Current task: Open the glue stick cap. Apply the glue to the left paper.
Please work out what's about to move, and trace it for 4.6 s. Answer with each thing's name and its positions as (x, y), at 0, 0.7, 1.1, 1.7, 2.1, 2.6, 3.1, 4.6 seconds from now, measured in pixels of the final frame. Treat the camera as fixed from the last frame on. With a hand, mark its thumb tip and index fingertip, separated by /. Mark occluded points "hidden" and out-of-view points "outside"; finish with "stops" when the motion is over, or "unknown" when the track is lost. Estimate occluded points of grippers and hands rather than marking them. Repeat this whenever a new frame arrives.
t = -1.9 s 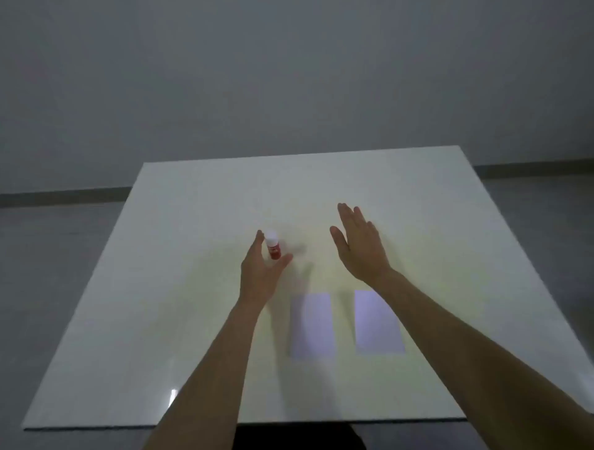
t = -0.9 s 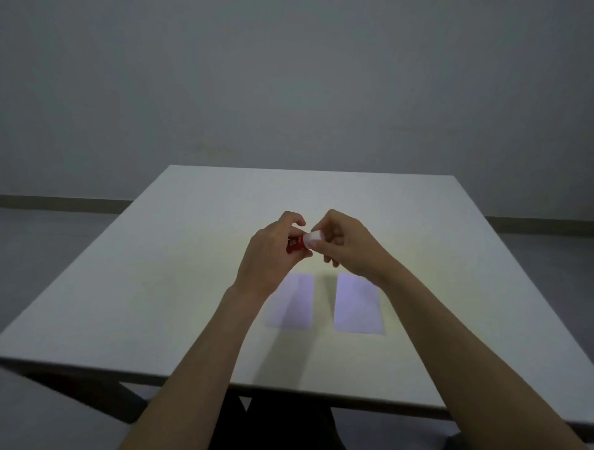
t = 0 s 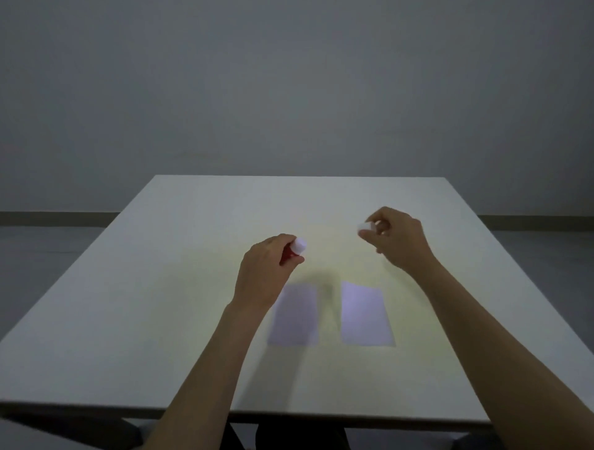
red glue stick: (291, 251) (293, 255) (299, 257) (297, 254) (293, 249) (285, 245) (293, 253) (308, 313)
white glue stick cap: (367, 228) (381, 258) stops
left hand: (300, 251)/(299, 242) (291, 239)/(291, 236) (287, 235)/(295, 231) (280, 236)/(288, 229) (278, 234)/(283, 226) (262, 229)/(271, 220) (273, 238)/(283, 227) (282, 339)/(282, 283)
right hand: (360, 232)/(367, 228) (298, 276)/(307, 241) (311, 252)/(295, 267) (315, 241)/(302, 271) (316, 248)/(307, 264) (303, 257)/(305, 256) (308, 258)/(317, 285) (311, 309)/(306, 308)

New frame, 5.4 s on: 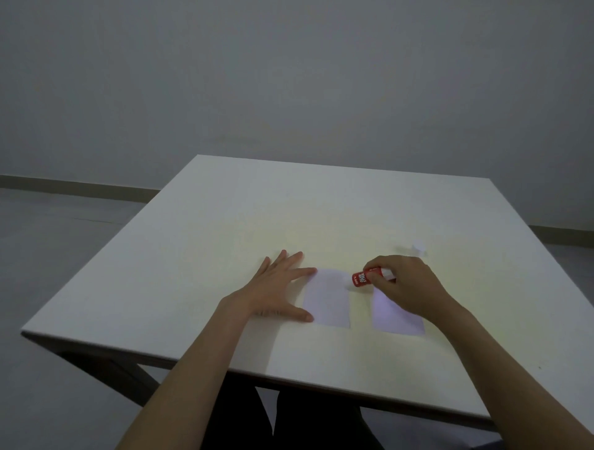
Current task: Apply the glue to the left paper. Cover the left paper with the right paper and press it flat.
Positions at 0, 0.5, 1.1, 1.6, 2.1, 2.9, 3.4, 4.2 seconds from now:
red glue stick: (368, 276) (344, 269) (355, 235) (301, 225) (287, 230) stops
pale purple paper sheet: (326, 298) (326, 298) (326, 298) (326, 298) (326, 298) (325, 299) (333, 292) (390, 260)
left hand: (312, 318)/(314, 266) (311, 318)/(314, 266) (320, 269)/(321, 243) (306, 223)/(311, 229) (287, 233)/(292, 241) (284, 224)/(248, 208) (280, 242)/(274, 234) (362, 254)/(362, 252)
right hand: (370, 274)/(364, 276) (347, 264)/(341, 267) (368, 233)/(356, 239) (364, 261)/(368, 238) (392, 285)/(398, 267) (298, 347)/(328, 336) (328, 308)/(330, 316) (428, 266)/(418, 272)

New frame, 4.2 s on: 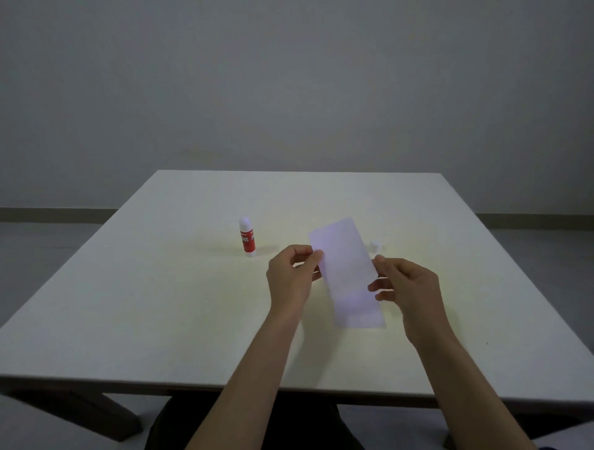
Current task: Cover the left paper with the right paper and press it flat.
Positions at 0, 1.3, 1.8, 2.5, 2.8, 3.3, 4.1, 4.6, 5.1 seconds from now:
pale purple paper sheet: (343, 257) (356, 295) (356, 298) (351, 300) (326, 303) (308, 300) stops
pale purple paper sheet: (358, 302) (358, 302) (355, 303) (352, 303) (326, 305) hidden hidden hidden hidden
left hand: (318, 254)/(317, 252) (340, 283)/(335, 287) (340, 288)/(333, 290) (338, 305)/(340, 272) (313, 315)/(314, 272) (293, 317)/(300, 273) (294, 319)/(298, 272) stops
right hand: (377, 259)/(369, 266) (378, 306)/(383, 313) (384, 312)/(387, 316) (380, 310)/(380, 316) (343, 311)/(348, 316) (314, 317)/(304, 303) (296, 333)/(308, 290) (295, 356)/(310, 300) (303, 375)/(315, 315)

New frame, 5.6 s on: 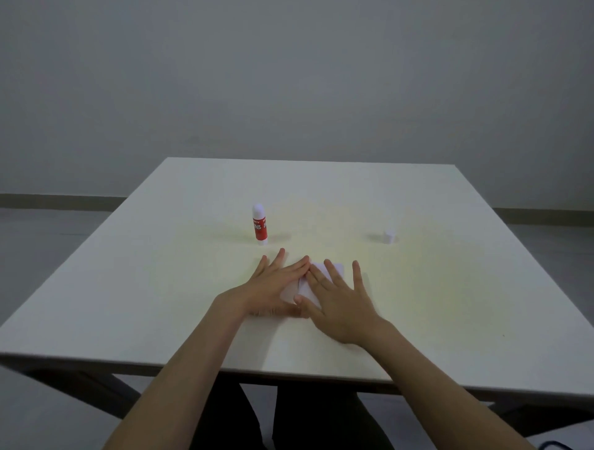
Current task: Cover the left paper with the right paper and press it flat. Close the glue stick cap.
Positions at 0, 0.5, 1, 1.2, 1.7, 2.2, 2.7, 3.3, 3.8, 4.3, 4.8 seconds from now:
red glue stick: (260, 225) (260, 225) (260, 225) (260, 225) (260, 225) (260, 225) (285, 229) (318, 241) (308, 233) (308, 243) (303, 238)
left hand: (310, 310)/(310, 257) (311, 312)/(309, 258) (311, 311)/(309, 257) (310, 312)/(309, 258) (311, 307)/(308, 257) (253, 230)/(237, 220) (293, 230)/(295, 236) (325, 247)/(330, 239) (339, 221)/(313, 226) (327, 224)/(298, 236) (312, 243)/(307, 250)
right hand: (299, 293)/(308, 260) (311, 290)/(322, 258) (322, 289)/(334, 258) (323, 344)/(330, 300) (371, 305)/(346, 284) (381, 252)/(375, 249) (349, 252)/(344, 236) (316, 269)/(306, 266) (319, 259)/(313, 262) (303, 261)/(308, 270) (330, 258)/(349, 228)

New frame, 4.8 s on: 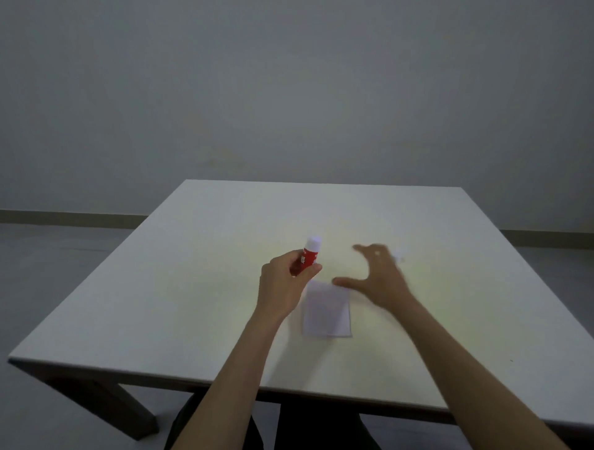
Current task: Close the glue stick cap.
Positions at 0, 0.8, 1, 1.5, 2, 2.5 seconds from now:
red glue stick: (308, 258) (306, 268) (311, 270) (319, 269) (283, 250) (284, 254)
white glue stick cap: (398, 257) (333, 257) (329, 264) (338, 263) (283, 237) (282, 240)
left hand: (317, 263)/(313, 269) (313, 270)/(309, 244) (316, 271)/(317, 252) (323, 271)/(322, 262) (298, 254)/(281, 254) (308, 263)/(276, 234)
right hand: (336, 277)/(354, 248) (336, 264)/(330, 249) (329, 260)/(325, 261) (339, 239)/(348, 273) (379, 253)/(364, 276) (364, 267)/(363, 288)

